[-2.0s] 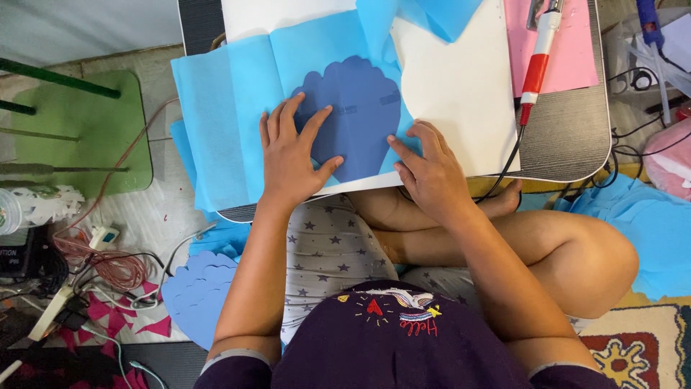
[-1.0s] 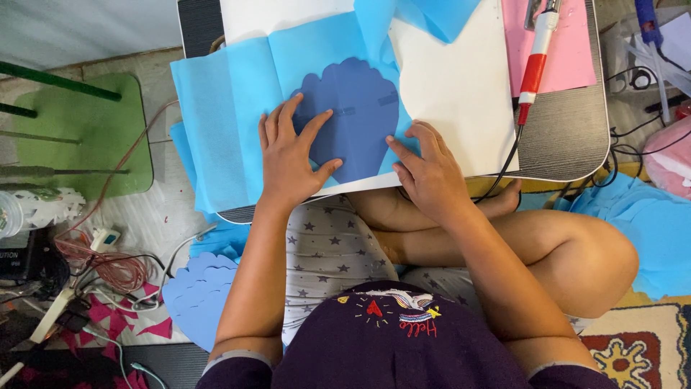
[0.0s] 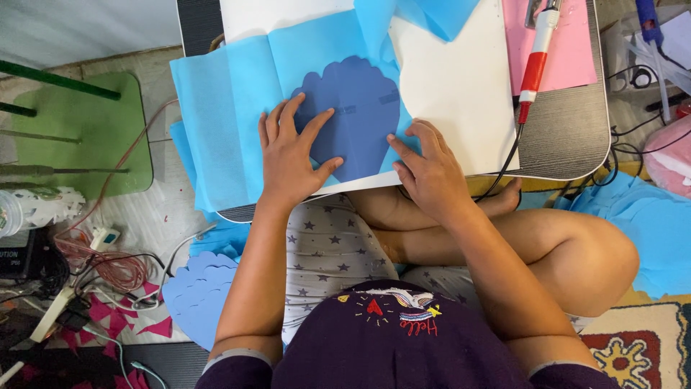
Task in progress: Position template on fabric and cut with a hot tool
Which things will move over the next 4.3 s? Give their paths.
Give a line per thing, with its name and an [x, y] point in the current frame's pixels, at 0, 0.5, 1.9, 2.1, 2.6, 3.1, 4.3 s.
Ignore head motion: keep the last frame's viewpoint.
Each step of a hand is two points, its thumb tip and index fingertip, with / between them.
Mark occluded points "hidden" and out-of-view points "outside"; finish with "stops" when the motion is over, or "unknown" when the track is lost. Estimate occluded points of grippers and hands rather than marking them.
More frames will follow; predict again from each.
red and white soldering iron: [540, 42] [540, 42] [540, 42] [540, 42] [542, 35] [580, 110] [478, 127]
left hand: [342, 158]/[331, 114] [342, 157]/[332, 112] [344, 162]/[365, 128] [357, 162]/[367, 123] [359, 161]/[374, 102] [358, 163]/[378, 100] [357, 161]/[382, 98]
right hand: [396, 159]/[388, 136] [396, 160]/[389, 134] [394, 160]/[389, 134] [396, 162]/[391, 135] [574, 76]/[534, 48] [577, 112]/[602, 103] [483, 135]/[490, 124]

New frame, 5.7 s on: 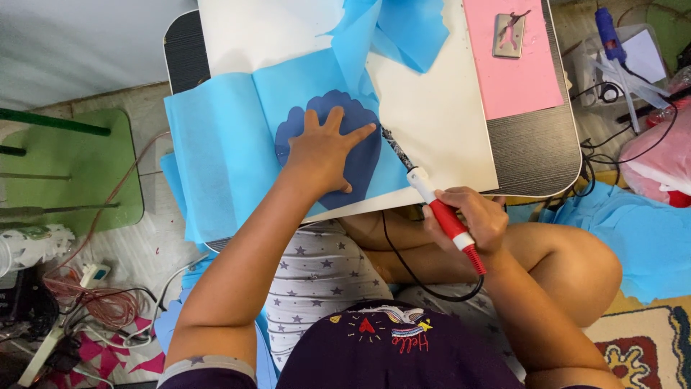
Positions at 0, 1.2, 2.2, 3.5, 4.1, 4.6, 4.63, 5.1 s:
dark blue scalloped petal template: [329, 146] [328, 143] [329, 138] [328, 133] stops
red and white soldering iron: [432, 198] [407, 225] [401, 230] [394, 237] [393, 240] [391, 244] stops
left hand: [346, 189]/[369, 130] [350, 191]/[368, 127] [355, 183]/[368, 123] [359, 181]/[371, 112] stops
right hand: [429, 205]/[440, 198] [397, 230]/[411, 226] [391, 236]/[405, 234] [387, 242]/[403, 240] [387, 245]/[403, 244] [386, 251]/[401, 248] stops

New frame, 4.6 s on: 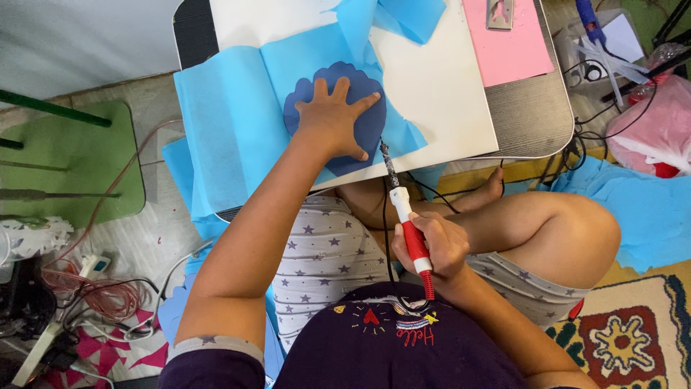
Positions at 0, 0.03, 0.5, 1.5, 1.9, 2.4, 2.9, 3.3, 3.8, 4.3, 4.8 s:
dark blue scalloped petal template: [336, 116] [336, 115] [336, 114] [336, 113] [335, 114] [335, 113] [335, 111] [337, 116] [344, 120] [346, 120] [349, 124]
red and white soldering iron: [405, 215] [405, 215] [405, 219] [405, 232] [404, 235] [406, 239] [431, 238] [600, 67] outside outside outside
crumpled light blue fabric offcut: [389, 15] [389, 15] [389, 15] [389, 15] [389, 15] [389, 15] [389, 15] [389, 15] outside outside outside
left hand: [367, 161]/[377, 94] [367, 161]/[377, 94] [368, 159]/[377, 93] [368, 157]/[376, 89] [368, 156]/[375, 89] [368, 156]/[376, 88] [366, 153]/[368, 81] [371, 159]/[358, 82] [377, 165]/[365, 84] [376, 163]/[367, 90] [380, 167]/[368, 89]
right hand: [398, 225]/[414, 220] [398, 225]/[414, 221] [400, 227]/[414, 224] [401, 240]/[414, 236] [401, 243]/[413, 239] [403, 246]/[415, 244] [429, 241]/[442, 233] [617, 81]/[619, 60] outside outside outside

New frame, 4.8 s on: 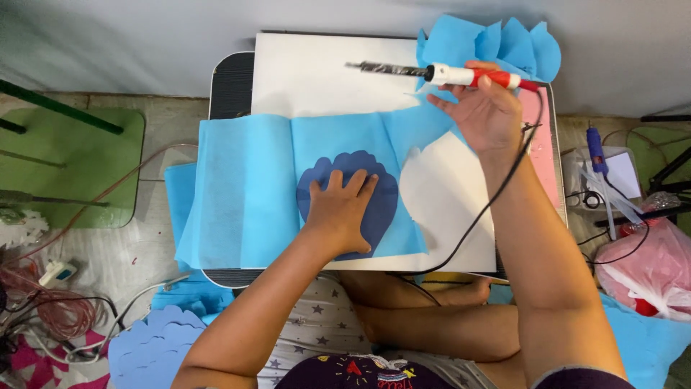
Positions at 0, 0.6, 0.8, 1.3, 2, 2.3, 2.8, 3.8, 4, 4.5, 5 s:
red and white soldering iron: [451, 75] [474, 146] [463, 164] [445, 179] [443, 190] [445, 197] [441, 192] [465, 157] stops
crumpled light blue fabric offcut: [486, 56] [479, 77] stops
right hand: [483, 79]/[472, 68] [477, 141]/[478, 134] [458, 158]/[462, 155] [446, 172]/[451, 169] [446, 184]/[449, 185] [447, 190]/[450, 191] [444, 187]/[446, 186] [466, 160]/[462, 152] stops

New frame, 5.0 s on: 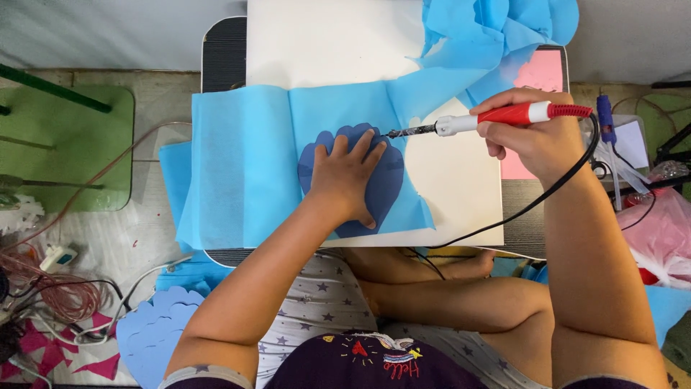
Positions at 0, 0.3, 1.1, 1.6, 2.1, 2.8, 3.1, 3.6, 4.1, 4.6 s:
red and white soldering iron: [477, 123] [484, 124] [485, 130] [482, 164] [473, 190] [484, 177] [498, 155] [502, 156] [501, 170] [503, 181]
right hand: [480, 126]/[473, 117] [486, 129]/[481, 119] [487, 134]/[483, 124] [484, 169]/[485, 159] [476, 194]/[481, 181] [486, 181]/[489, 170] [500, 162]/[501, 154] [507, 162]/[507, 155] [507, 175]/[507, 169] [509, 185]/[510, 183]

